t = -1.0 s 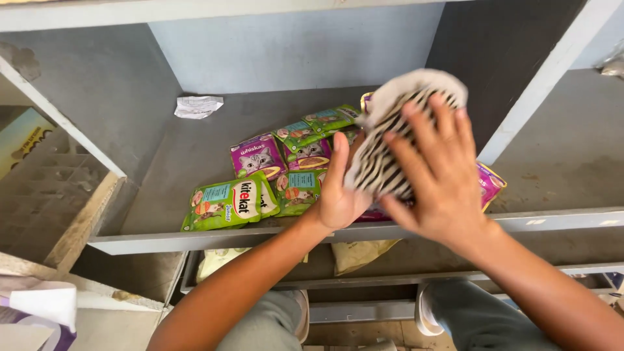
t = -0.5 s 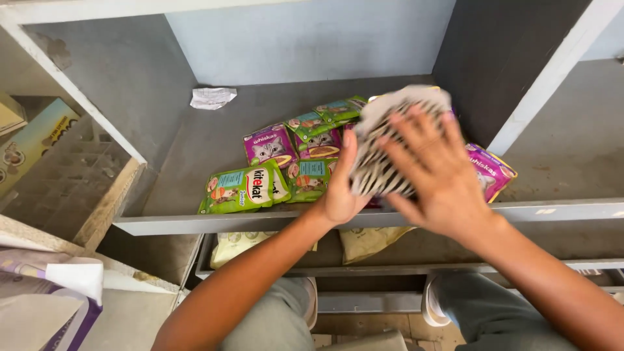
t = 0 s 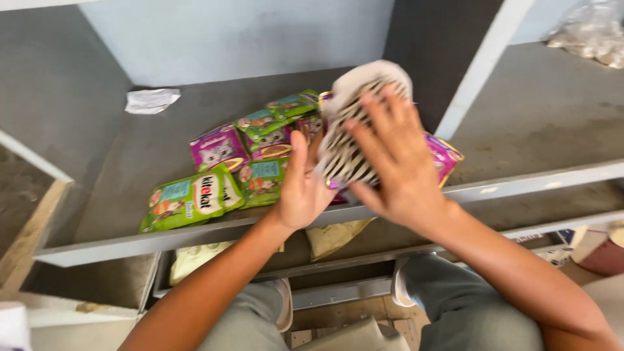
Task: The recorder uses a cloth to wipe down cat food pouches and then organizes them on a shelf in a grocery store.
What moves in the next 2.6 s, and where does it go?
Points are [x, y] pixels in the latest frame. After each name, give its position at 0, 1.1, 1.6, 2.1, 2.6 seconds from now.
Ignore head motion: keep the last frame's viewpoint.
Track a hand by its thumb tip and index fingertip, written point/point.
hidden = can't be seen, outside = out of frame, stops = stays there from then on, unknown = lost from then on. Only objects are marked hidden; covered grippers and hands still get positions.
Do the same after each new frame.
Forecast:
black-and-white striped cloth: [361, 127] [349, 140] [327, 131] [358, 110] [337, 142]
purple Whiskas cat food pouch: [353, 142] [357, 129] [335, 123] [339, 133] [348, 130]
left hand: [293, 134]/[351, 112] [294, 129]/[349, 111] [270, 123]/[325, 105] [281, 126]/[339, 106] [288, 127]/[342, 109]
right hand: [348, 176]/[353, 118] [339, 189]/[336, 131] [316, 184]/[300, 133] [340, 170]/[333, 120] [335, 188]/[320, 136]

